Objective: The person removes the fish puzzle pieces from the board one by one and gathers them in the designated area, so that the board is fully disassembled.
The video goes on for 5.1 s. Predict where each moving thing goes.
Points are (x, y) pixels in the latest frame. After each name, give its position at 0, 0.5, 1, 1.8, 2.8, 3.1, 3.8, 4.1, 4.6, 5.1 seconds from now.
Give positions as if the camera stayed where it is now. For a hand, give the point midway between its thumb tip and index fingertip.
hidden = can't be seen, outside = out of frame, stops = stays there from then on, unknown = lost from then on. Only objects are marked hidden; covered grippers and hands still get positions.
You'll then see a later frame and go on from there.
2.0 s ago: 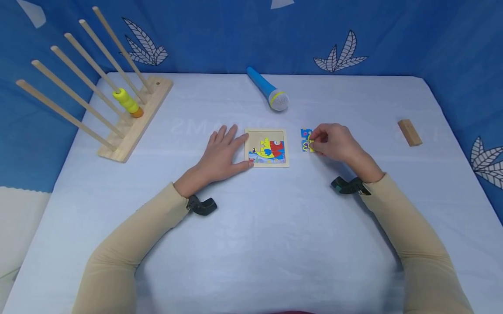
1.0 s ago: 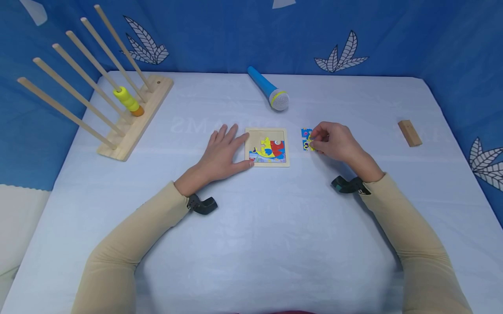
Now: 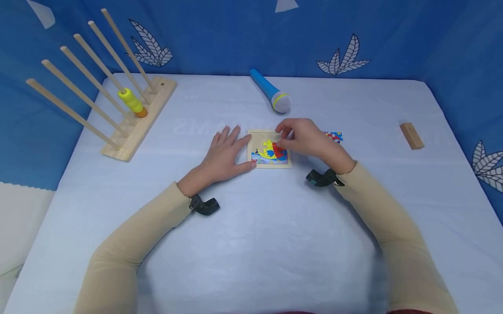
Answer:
puzzle piece with yellow fish body: (269, 149) (269, 149) (267, 148) (269, 147) (268, 147) (268, 147) (306, 138) (323, 141) stops
right hand: (277, 139) (266, 148) (265, 148) (264, 150) (263, 151) (263, 149) (306, 132) (325, 139) (327, 143) (330, 144)

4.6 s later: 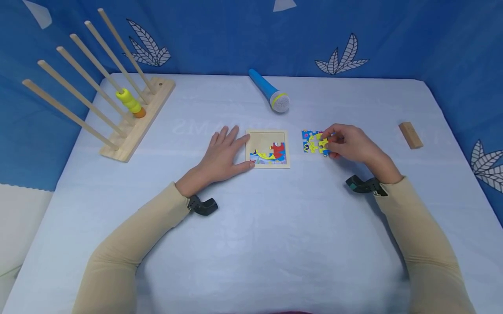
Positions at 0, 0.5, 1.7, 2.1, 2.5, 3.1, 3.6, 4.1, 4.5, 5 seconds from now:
right hand: (326, 142) (329, 143) (327, 145) (326, 145) (327, 144) (296, 135) (276, 145) (274, 148) stops

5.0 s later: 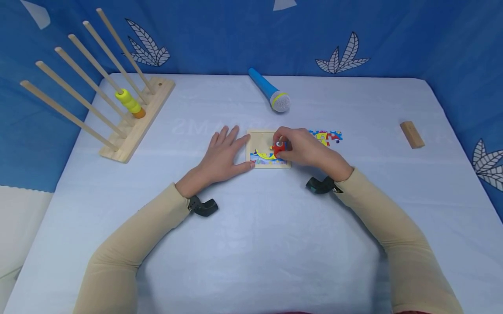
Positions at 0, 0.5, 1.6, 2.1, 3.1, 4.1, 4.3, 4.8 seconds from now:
puzzle piece with red fish head: (279, 148) (279, 149) (300, 141) (336, 139) (337, 147) stops
right hand: (275, 150) (276, 148) (300, 137) (339, 136) (337, 144) (341, 145) (341, 145) (343, 140)

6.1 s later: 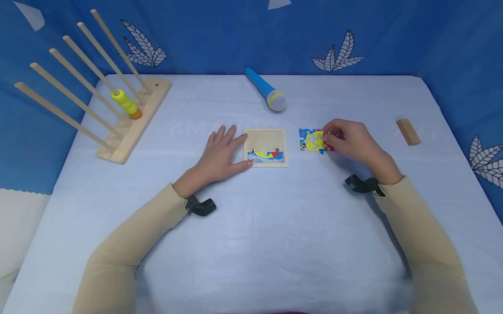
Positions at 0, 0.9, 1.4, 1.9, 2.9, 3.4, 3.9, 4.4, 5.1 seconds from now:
blue and pink corner puzzle piece: (254, 157) (254, 157) (253, 155) (253, 155) (253, 154) (254, 154) (255, 153) (290, 147) (304, 158)
right hand: (325, 134) (249, 156) (249, 154) (250, 157) (251, 155) (253, 152) (254, 150) (289, 145) (303, 155)

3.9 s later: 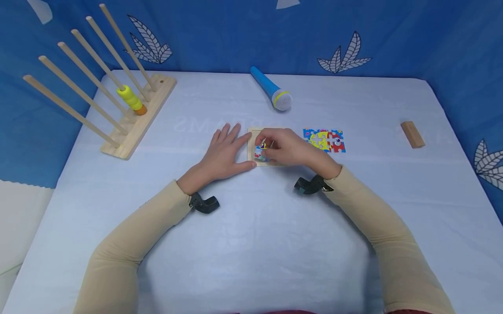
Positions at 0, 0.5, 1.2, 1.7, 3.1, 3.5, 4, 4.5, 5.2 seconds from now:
blue and pink corner puzzle piece: (260, 153) (295, 147) (309, 158) stops
right hand: (259, 149) (294, 145) (308, 155) (313, 156) (314, 159) (315, 159) (315, 154) (289, 149) (267, 157)

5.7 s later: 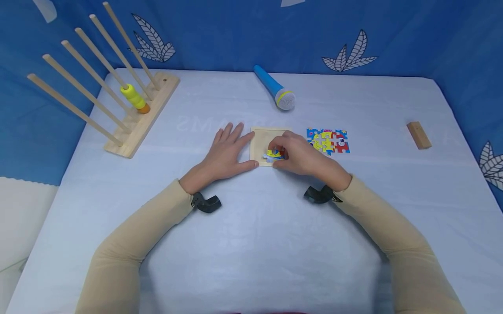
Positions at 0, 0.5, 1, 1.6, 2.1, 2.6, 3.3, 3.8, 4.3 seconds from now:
puzzle piece with yellow belly and water: (272, 155) (273, 155) (272, 155) (295, 146) (330, 154) (329, 158) stops
right hand: (270, 159) (271, 158) (272, 154) (298, 142) (331, 149) (330, 156) (334, 157) stops

